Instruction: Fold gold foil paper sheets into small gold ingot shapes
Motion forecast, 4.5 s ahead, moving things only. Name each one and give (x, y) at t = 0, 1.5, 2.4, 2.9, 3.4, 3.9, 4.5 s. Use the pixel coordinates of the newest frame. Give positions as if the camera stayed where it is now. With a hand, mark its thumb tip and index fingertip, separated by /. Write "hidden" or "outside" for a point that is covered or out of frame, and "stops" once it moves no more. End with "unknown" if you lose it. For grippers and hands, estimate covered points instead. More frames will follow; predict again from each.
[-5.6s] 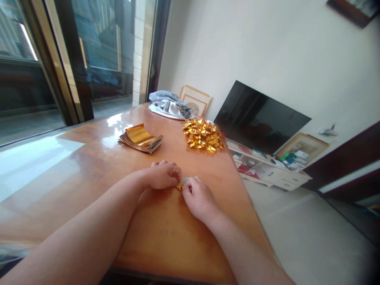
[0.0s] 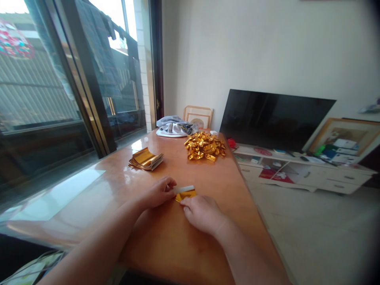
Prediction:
partly folded gold foil sheet: (185, 194) (190, 196) stops
left hand: (175, 193)/(175, 188) (178, 197)/(184, 197) (186, 206)/(190, 206) (187, 207)/(189, 207) (189, 202)/(186, 204) stops
right hand: (185, 207)/(180, 208) (191, 195)/(194, 191) (201, 200)/(197, 202) (205, 209)/(199, 208) (204, 209)/(199, 209) (205, 208)/(200, 211) (200, 208)/(205, 210)

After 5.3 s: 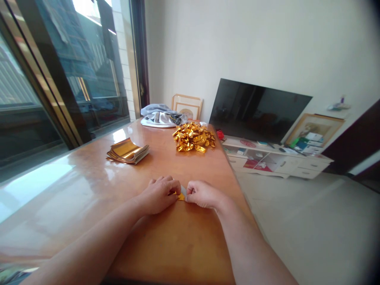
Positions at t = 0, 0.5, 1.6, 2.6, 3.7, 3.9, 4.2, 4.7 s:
left hand: (176, 195)/(177, 196) (173, 196)/(180, 198) (169, 199)/(182, 200) (170, 200)/(182, 200) (170, 189)/(177, 185) (169, 187)/(173, 181) (169, 186)/(171, 182) (171, 181)/(171, 177)
right hand: (190, 201)/(189, 200) (190, 201)/(188, 200) (185, 200)/(191, 200) (183, 201)/(189, 199) (179, 196)/(188, 198) (183, 194)/(189, 196) (189, 185)/(192, 189) (186, 191)/(189, 192)

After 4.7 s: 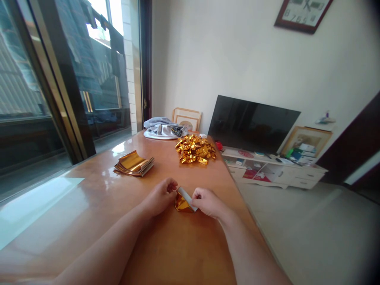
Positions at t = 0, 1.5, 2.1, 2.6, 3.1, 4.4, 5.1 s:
partly folded gold foil sheet: (184, 201) (145, 211) hidden hidden hidden hidden hidden
left hand: (177, 193)/(177, 189) (132, 219)/(131, 216) unknown
right hand: (192, 203)/(195, 204) (159, 233)/(157, 222) unknown

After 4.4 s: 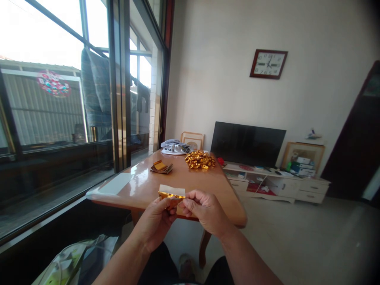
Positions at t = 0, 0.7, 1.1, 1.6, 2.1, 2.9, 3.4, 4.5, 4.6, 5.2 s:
partly folded gold foil sheet: (172, 195) (171, 194) (170, 196) (169, 194) (184, 192) (181, 213) (179, 218) (180, 220) (180, 220) (181, 214)
left hand: (175, 199)/(173, 198) (177, 198)/(174, 198) (177, 198)/(177, 194) (177, 195)/(179, 191) (187, 204)/(176, 188) (181, 196)/(179, 203) stops
right hand: (185, 201)/(183, 204) (186, 201)/(187, 202) (182, 199)/(181, 200) (178, 203)/(181, 194) (196, 193)/(197, 199) (189, 204)/(186, 202) (189, 206)/(182, 201) (189, 207)/(181, 205) (189, 207)/(181, 205) (190, 205)/(186, 200)

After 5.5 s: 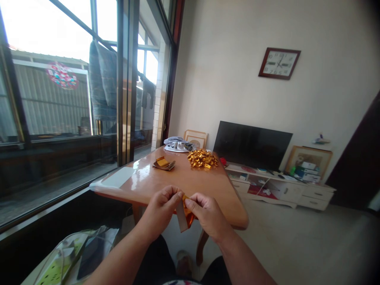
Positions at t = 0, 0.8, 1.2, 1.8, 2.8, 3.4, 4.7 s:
left hand: (185, 193)/(183, 201) (186, 194)/(184, 200) (184, 195)/(183, 200) (187, 199)/(189, 202) (188, 199)/(190, 204) (187, 198)/(186, 203) (185, 195)/(183, 202)
right hand: (188, 200)/(188, 208) (187, 201)/(189, 210) (190, 199)/(190, 208) (192, 199)/(193, 203) (189, 199)/(191, 205) (189, 200)/(189, 206) (190, 201)/(192, 217)

